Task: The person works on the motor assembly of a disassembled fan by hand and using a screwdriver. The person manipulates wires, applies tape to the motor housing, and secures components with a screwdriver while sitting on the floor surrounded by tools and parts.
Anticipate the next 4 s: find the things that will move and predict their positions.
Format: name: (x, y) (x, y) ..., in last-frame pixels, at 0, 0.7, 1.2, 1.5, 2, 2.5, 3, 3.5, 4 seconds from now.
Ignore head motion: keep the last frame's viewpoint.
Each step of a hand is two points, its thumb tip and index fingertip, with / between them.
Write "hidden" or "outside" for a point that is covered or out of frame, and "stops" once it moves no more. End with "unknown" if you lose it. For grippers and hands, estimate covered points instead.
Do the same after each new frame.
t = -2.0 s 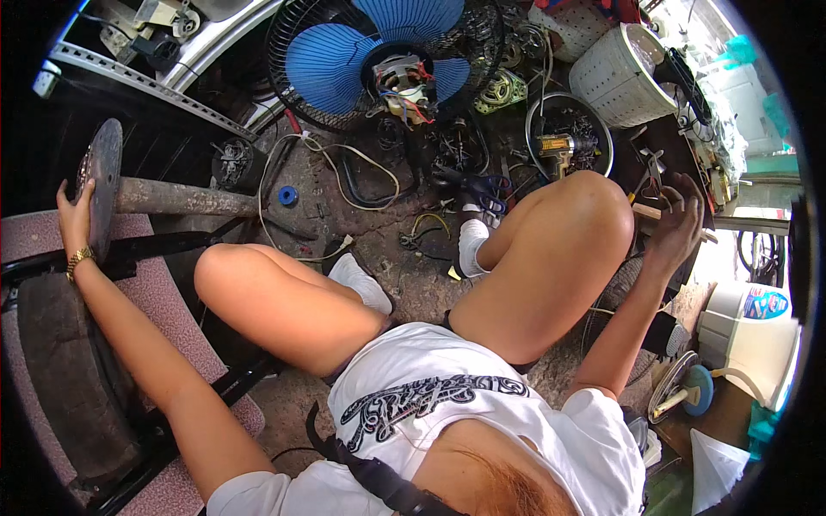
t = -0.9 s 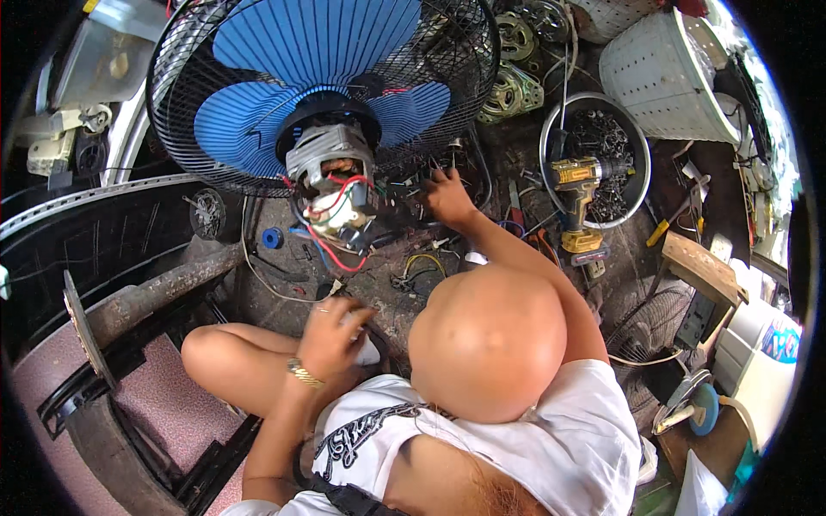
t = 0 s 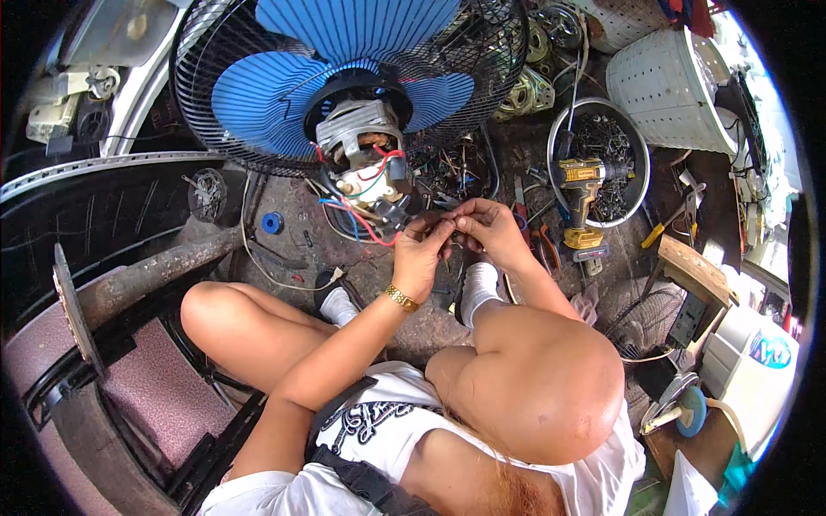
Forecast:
beige power cord with plug: (244, 226) (244, 226) (244, 226) (244, 226) (244, 226) (275, 188) (231, 256) (92, 391) (101, 355)
small white wire sleeve: (453, 223) (479, 262) (352, 270) (302, 272) hidden hidden hidden hidden hidden
left hand: (448, 222)/(450, 216) (470, 256)/(473, 253) (438, 287)/(423, 287) (290, 263)/(290, 269) (193, 286)/(196, 280) (163, 232)/(166, 234) (45, 274)/(40, 266) unknown
right hand: (454, 220)/(452, 216) (481, 274)/(494, 264) (439, 303)/(412, 262) (335, 293)/(333, 277) (289, 230)/(288, 229) (346, 270)/(348, 267) (267, 236)/(267, 229) unknown

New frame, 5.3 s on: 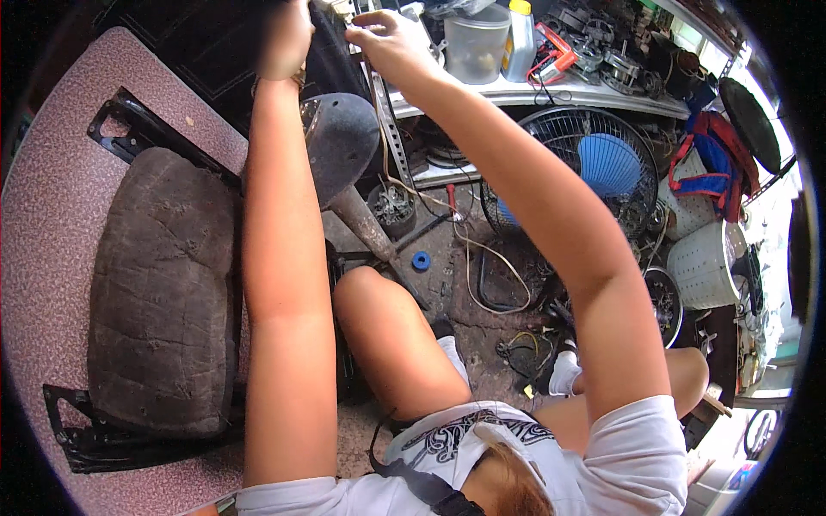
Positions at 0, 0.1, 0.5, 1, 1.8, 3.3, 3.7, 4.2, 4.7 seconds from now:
beige power cord with plug: (432, 203) (432, 203) (432, 203) (432, 203) (448, 215) (553, 226) (527, 208) (477, 209) (477, 209)
small white wire sleeve: hidden hidden (533, 107) (702, 202) (726, 263) (625, 285) (619, 258) (593, 206) (570, 199)
black motor lead wire: hidden hidden hidden hidden hidden hidden (588, 226) (572, 239) (568, 241)
left hand: outside/(299, 11) (265, 9)/(275, 17) (506, 28)/(550, 47) (439, 239)/(445, 246) (455, 247)/(452, 259) (617, 286)/(614, 285) (614, 259)/(608, 254) (562, 225)/(559, 214) (561, 225)/(560, 225)
right hand: (343, 32)/(353, 26) (358, 49)/(361, 41) (546, 126)/(545, 102) (711, 215)/(703, 212) (734, 260)/(727, 261) (634, 299)/(635, 283) (625, 261)/(622, 258) (603, 205)/(601, 202) (585, 212)/(572, 203)

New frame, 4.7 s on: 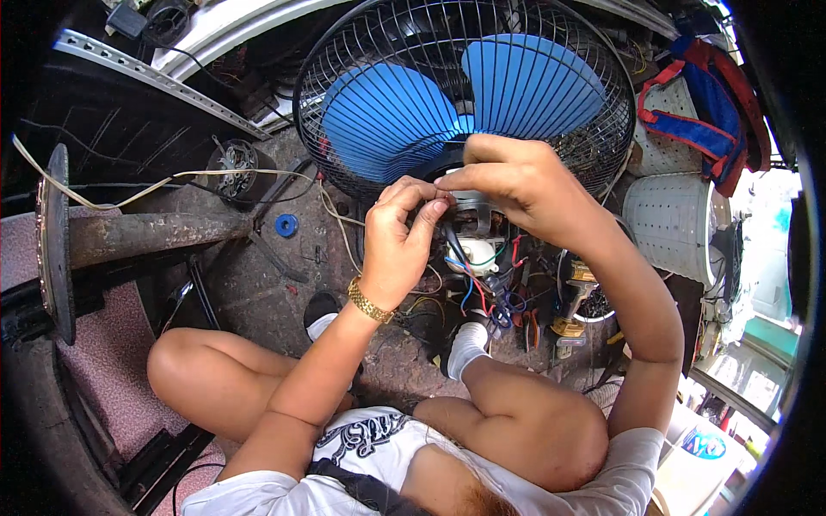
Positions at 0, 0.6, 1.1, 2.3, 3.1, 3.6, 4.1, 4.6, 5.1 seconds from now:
small white wire sleeve: (453, 172) (460, 177) (466, 182) hidden (482, 211) (472, 181) stops
black motor lead wire: (453, 239) (454, 243) (452, 239) (459, 251) (465, 259) (457, 249) stops
left hand: (443, 205)/(442, 203) (447, 208)/(440, 205) (447, 205)/(444, 197) (467, 211)/(452, 201) (468, 212)/(463, 213) (455, 212)/(440, 192) (454, 215)/(448, 204) stops
right hand: (484, 194)/(456, 182) (472, 211)/(465, 194) (486, 181)/(481, 170) (478, 210)/(480, 189) (491, 231)/(497, 209) (479, 173)/(476, 173) (475, 176)/(471, 179) stops

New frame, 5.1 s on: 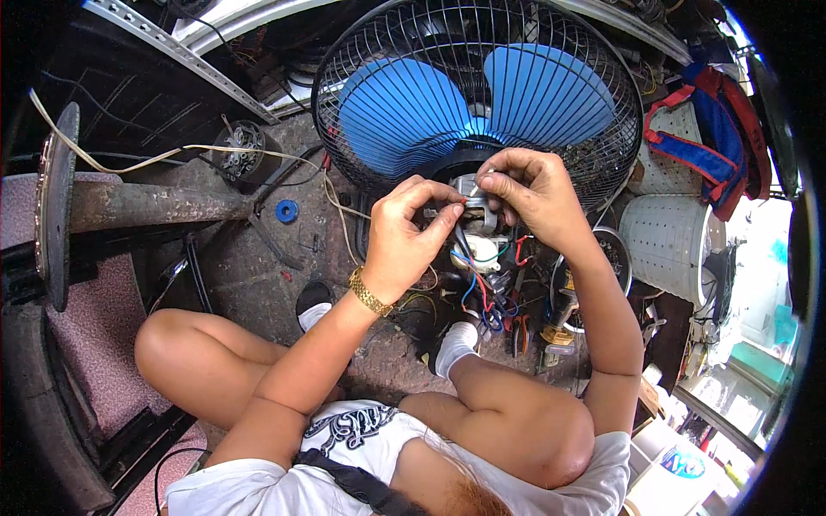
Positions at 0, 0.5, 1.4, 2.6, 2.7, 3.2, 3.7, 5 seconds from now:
small white wire sleeve: (480, 183) (472, 187) (455, 204) (463, 205) (463, 205) hidden hidden hidden
black motor lead wire: (462, 240) (460, 239) (460, 235) (462, 237) (461, 237) (462, 240) (460, 237) (445, 235)
right hand: (479, 179)/(477, 182) (472, 182)/(473, 184) (467, 206)/(468, 193) (479, 202)/(478, 187) (483, 198)/(481, 182) (477, 210)/(479, 191) (473, 212)/(477, 193) (469, 208)/(474, 197)

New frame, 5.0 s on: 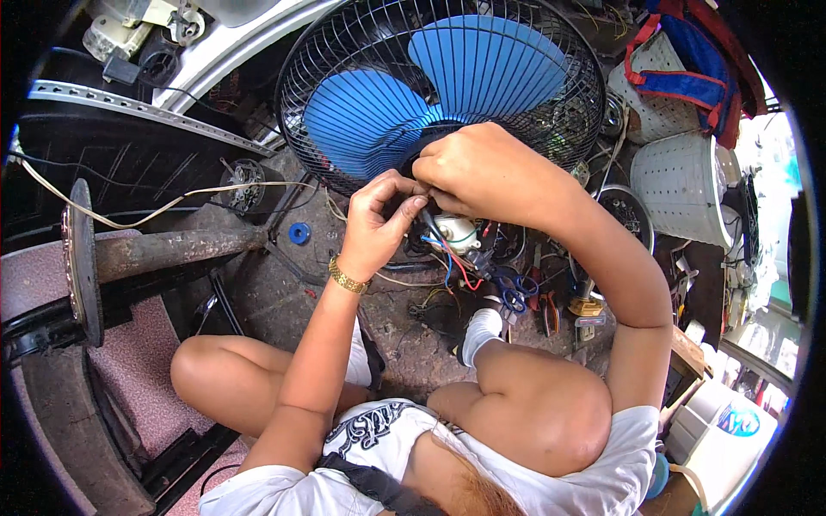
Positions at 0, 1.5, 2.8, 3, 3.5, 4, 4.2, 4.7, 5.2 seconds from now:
left hand: (423, 200)/(420, 196) (416, 206)/(404, 210) (436, 216)/(438, 207) (430, 206)/(428, 202) (415, 209)/(415, 196) (418, 216)/(417, 208) (418, 215)/(419, 205) (424, 207)/(428, 197) (446, 201)/(449, 190)
right hand: (442, 194)/(443, 182) (459, 225)/(464, 213) (456, 226)/(464, 213) (457, 225)/(464, 212) (456, 225)/(459, 213) (448, 223)/(456, 216) (448, 223)/(459, 218) (459, 212)/(463, 208) (477, 217)/(468, 185)

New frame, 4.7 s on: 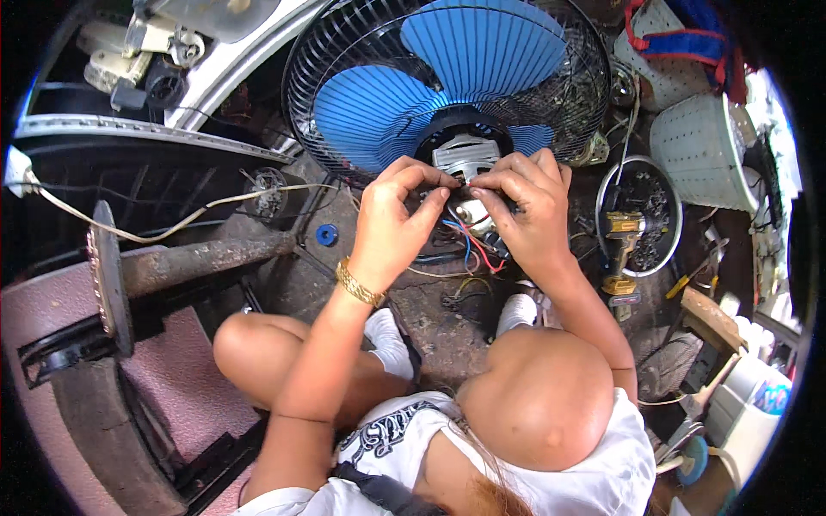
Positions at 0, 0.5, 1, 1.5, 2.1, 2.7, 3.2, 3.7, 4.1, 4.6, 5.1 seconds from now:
red motor lead wire: (480, 249) (499, 243) (510, 240) (530, 227) (525, 225) (518, 220) (515, 223) (514, 226) (515, 226) (512, 232) (513, 233)
left hand: (443, 192)/(446, 183) (465, 185)/(467, 174) (481, 182)/(483, 170) (487, 179)/(486, 170) (483, 176)/(484, 167) (485, 174)/(483, 165) (484, 174)/(484, 162) (481, 173)/(477, 159) (480, 172)/(473, 156) (482, 180)/(473, 161) (481, 178)/(475, 163)
right hand: (479, 195)/(482, 190) (497, 197)/(483, 165) (492, 190)/(494, 175) (537, 194)/(543, 179) (508, 184)/(516, 170) (506, 183)/(519, 172) (499, 181)/(509, 167) (497, 180)/(507, 166) (494, 179)/(504, 165) (497, 177)/(499, 161) (496, 176)/(495, 159)

